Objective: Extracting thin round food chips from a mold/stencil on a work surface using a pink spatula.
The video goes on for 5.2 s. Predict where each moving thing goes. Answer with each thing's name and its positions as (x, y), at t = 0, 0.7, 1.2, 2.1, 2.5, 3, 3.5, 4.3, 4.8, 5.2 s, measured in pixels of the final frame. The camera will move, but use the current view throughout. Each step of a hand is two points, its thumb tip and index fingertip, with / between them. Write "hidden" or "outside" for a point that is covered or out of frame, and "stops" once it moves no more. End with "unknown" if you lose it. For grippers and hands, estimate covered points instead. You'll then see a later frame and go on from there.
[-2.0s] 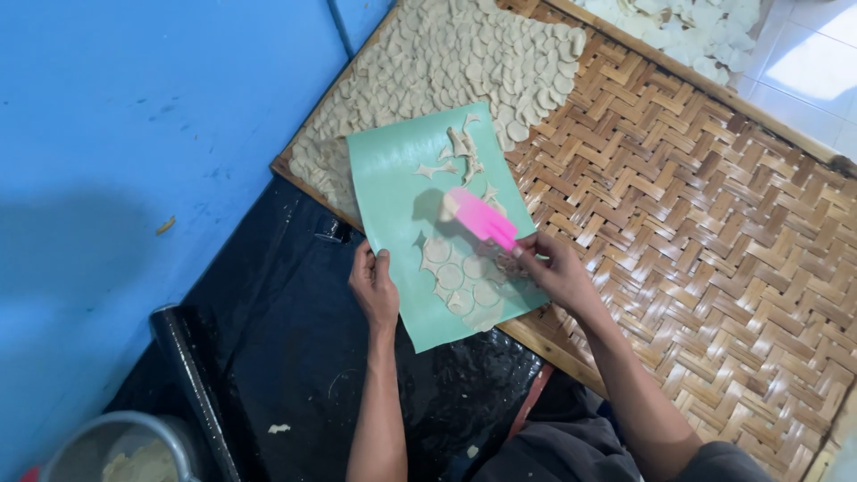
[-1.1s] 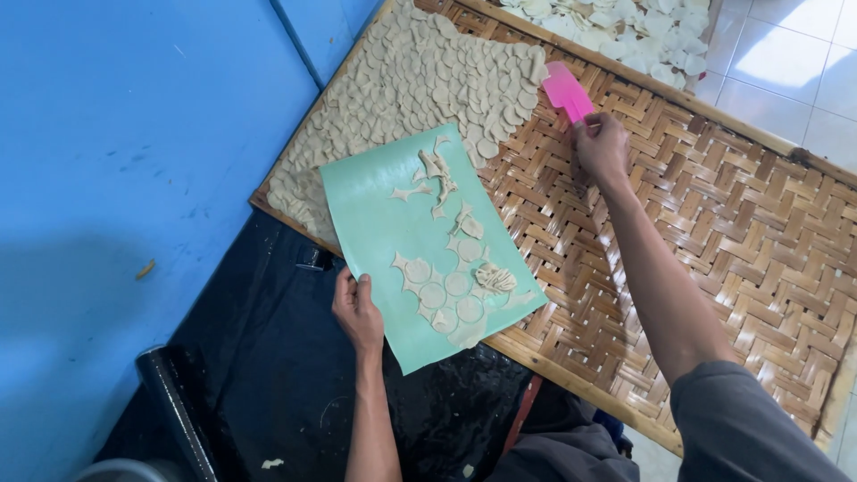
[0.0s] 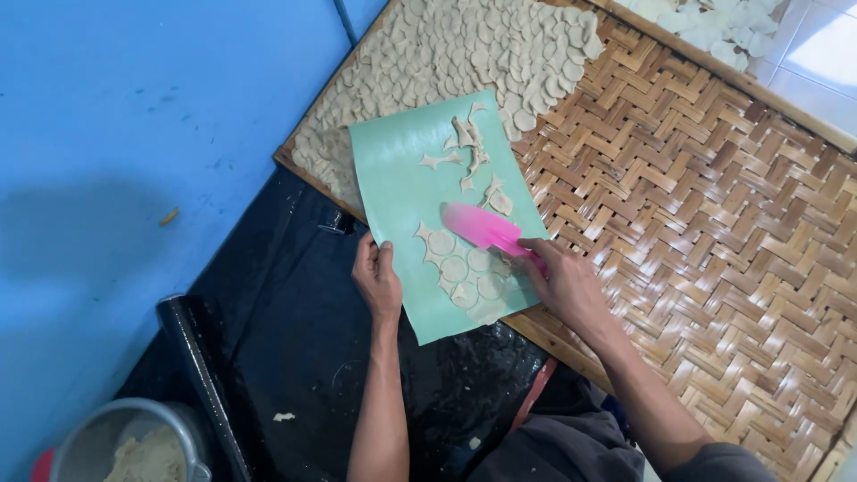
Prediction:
pink spatula: (487, 230) (461, 240) (460, 279) (472, 278) (464, 278) (468, 283) (492, 237) (507, 201) (639, 62) (628, 52)
round dough chip: (441, 242) (441, 242) (441, 242) (441, 242) (441, 242) (441, 242) (441, 242) (468, 183) (614, 28) (601, 25)
right hand: (522, 260)/(522, 244) (497, 266)/(494, 252) (503, 310)/(493, 291) (517, 309)/(502, 285) (504, 307)/(488, 284) (510, 311)/(493, 286) (527, 266)/(528, 249) (542, 237)/(535, 228) (638, 105)/(649, 95) (634, 85)/(641, 82)

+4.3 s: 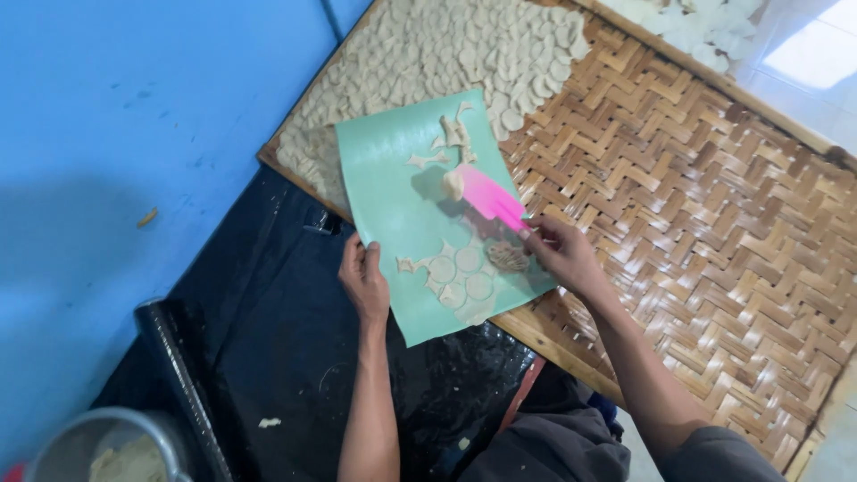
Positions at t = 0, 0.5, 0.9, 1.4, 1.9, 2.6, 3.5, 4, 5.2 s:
pink spatula: (493, 202) (619, 64) (609, 53) (622, 42) (509, 219) (491, 260) (489, 260) (467, 227) (592, 95)
round dough chip: (453, 185) (593, 31) (581, 28) (570, 26) hidden hidden hidden hidden hidden
round dough chip: (442, 269) (442, 269) (442, 269) (442, 269) (442, 269) (442, 269) (453, 258) (429, 216) (557, 70)
right hand: (527, 238)/(521, 228) (619, 106)/(630, 96) (615, 86)/(622, 83) (638, 90)/(642, 68) (548, 253)/(548, 232) (530, 285)/(529, 272) (537, 281)/(525, 277) (518, 256)/(506, 251) (606, 139)/(606, 133)

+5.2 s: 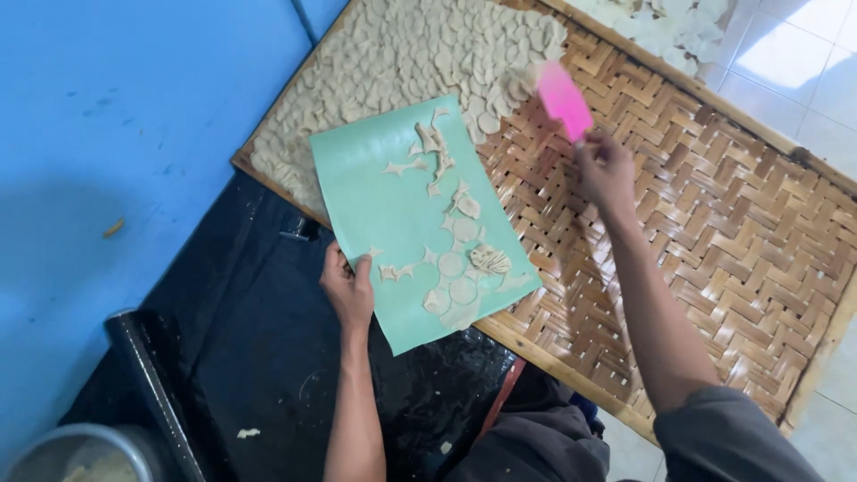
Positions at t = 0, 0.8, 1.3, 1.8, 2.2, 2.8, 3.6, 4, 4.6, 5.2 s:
pink spatula: (565, 102) (596, 62) (570, 112) (507, 221) (513, 224) (502, 225) (500, 223) (573, 109) (604, 63) (538, 128)
round dough chip: (530, 78) (563, 41) (563, 41) (563, 41) (563, 41) (563, 41) (563, 41) (563, 41) hidden hidden
round dough chip: (465, 229) (465, 229) (465, 229) (465, 229) (465, 229) (465, 229) (465, 222) (543, 84) (577, 37) (570, 55)
left hand: (365, 255)/(355, 237) (364, 254)/(354, 236) (362, 253)/(353, 235) (364, 249)/(346, 231) (363, 250)/(347, 232) (364, 250)/(348, 232) (364, 251)/(346, 232) (365, 251)/(349, 233) (365, 252)/(348, 235) (365, 251)/(328, 230)
right hand: (579, 145)/(580, 139) (607, 99)/(616, 84) (589, 161)/(594, 142) (538, 254)/(544, 239) (546, 255)/(552, 241) (539, 254)/(539, 234) (543, 249)/(534, 243) (586, 155)/(581, 155) (607, 101)/(608, 100) (565, 176)/(568, 160)

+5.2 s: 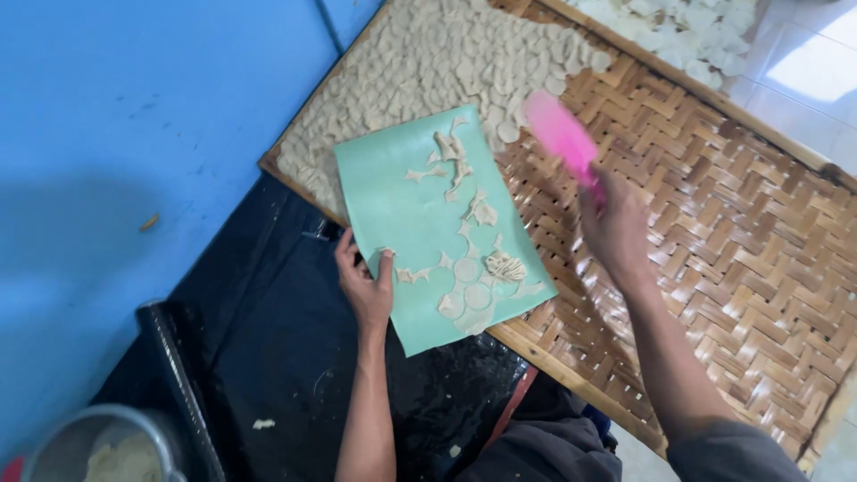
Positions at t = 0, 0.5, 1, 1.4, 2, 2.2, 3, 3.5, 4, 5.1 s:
pink spatula: (564, 137) (432, 254) (435, 255) (480, 231) (493, 238) (526, 209) (542, 210) (489, 231) (484, 235) (508, 210)
green plastic sheet: (437, 229) (439, 226) (441, 226) (453, 244) (406, 173) (412, 182) (464, 264) (461, 279) (462, 280) (469, 283)
round dough chip: (467, 269) (467, 269) (467, 269) (467, 269) (467, 269) (467, 269) (467, 269) (467, 269) (467, 269) (474, 190)
left hand: (387, 253)/(352, 231) (386, 250)/(356, 227) (373, 246)/(354, 227) (381, 237)/(399, 253) (414, 265)/(424, 245) (446, 278)/(449, 259) (373, 263)/(398, 248) (376, 272)/(390, 260) stops
right hand: (589, 185)/(593, 169) (472, 282)/(467, 261) (470, 285)/(468, 263) (496, 277)/(512, 277) (456, 281)/(454, 258) (462, 267)/(461, 267) (540, 252)/(546, 258) (519, 266)/(522, 250) (517, 266)/(517, 251) (538, 248)/(529, 244)

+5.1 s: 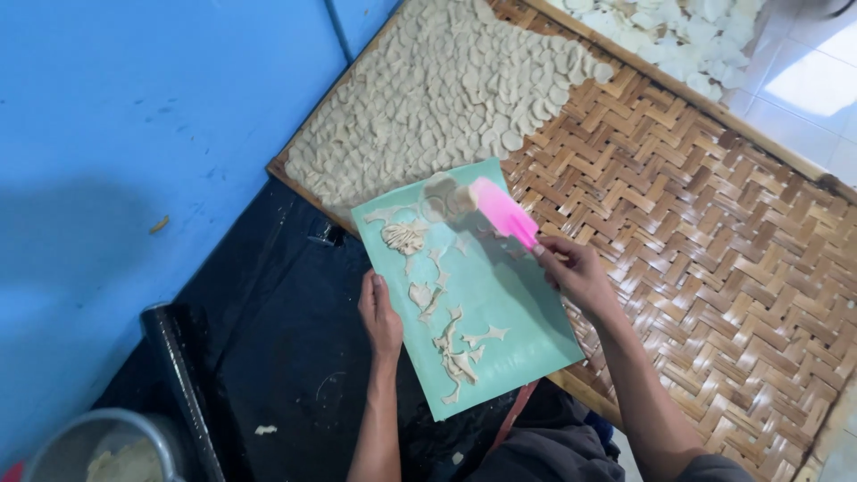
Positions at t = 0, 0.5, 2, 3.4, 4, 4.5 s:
pink spatula: (506, 216) (614, 112) (520, 226) (503, 212) (535, 174) (612, 98)
round dough chip: (473, 195) (595, 81) hidden hidden hidden hidden
round dough chip: (460, 197) (460, 197) (460, 197) (460, 197) (512, 138) (598, 54)
right hand: (536, 253)/(527, 249) (618, 146)/(625, 143) (552, 261)/(552, 244) (534, 244)/(535, 228) (552, 215)/(547, 210) (617, 138)/(624, 129)

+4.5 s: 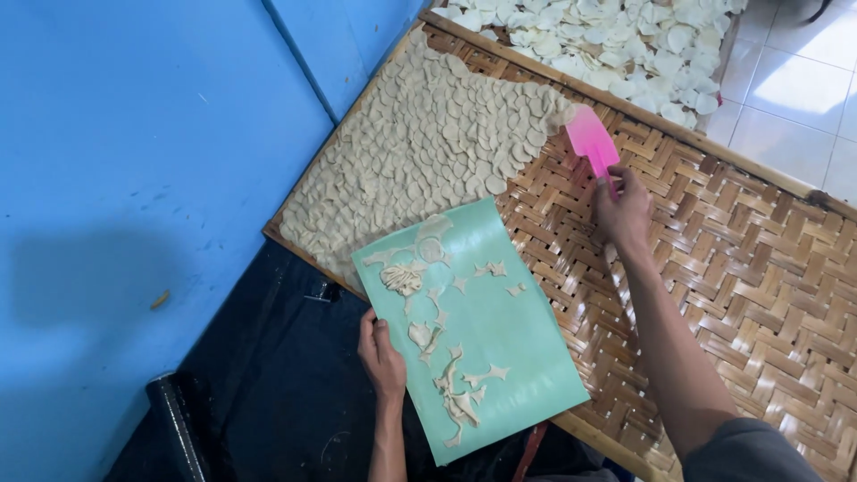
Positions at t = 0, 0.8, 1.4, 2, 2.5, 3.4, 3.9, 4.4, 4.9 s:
pink spatula: (593, 143) (504, 245) (508, 259) (476, 257) (467, 260) (530, 222) (504, 253) (471, 290) (466, 293)
round dough chip: (430, 249) (430, 249) (430, 249) (430, 249) (430, 249) (500, 198) (471, 233) (432, 278) (427, 279)
left hand: (379, 320)/(386, 306) (379, 321)/(384, 306) (380, 323)/(386, 308) (380, 325)/(385, 309) (380, 324)/(386, 310) (377, 323)/(381, 307) (376, 323)/(382, 307) (381, 321)/(387, 306) (435, 317)/(387, 304)
right hand: (602, 181)/(608, 171) (537, 277)/(535, 262) (540, 296)/(540, 280) (509, 285)/(508, 270) (501, 288)/(500, 272) (554, 265)/(547, 259) (530, 287)/(523, 282) (506, 323)/(499, 317) (503, 323)/(500, 316)

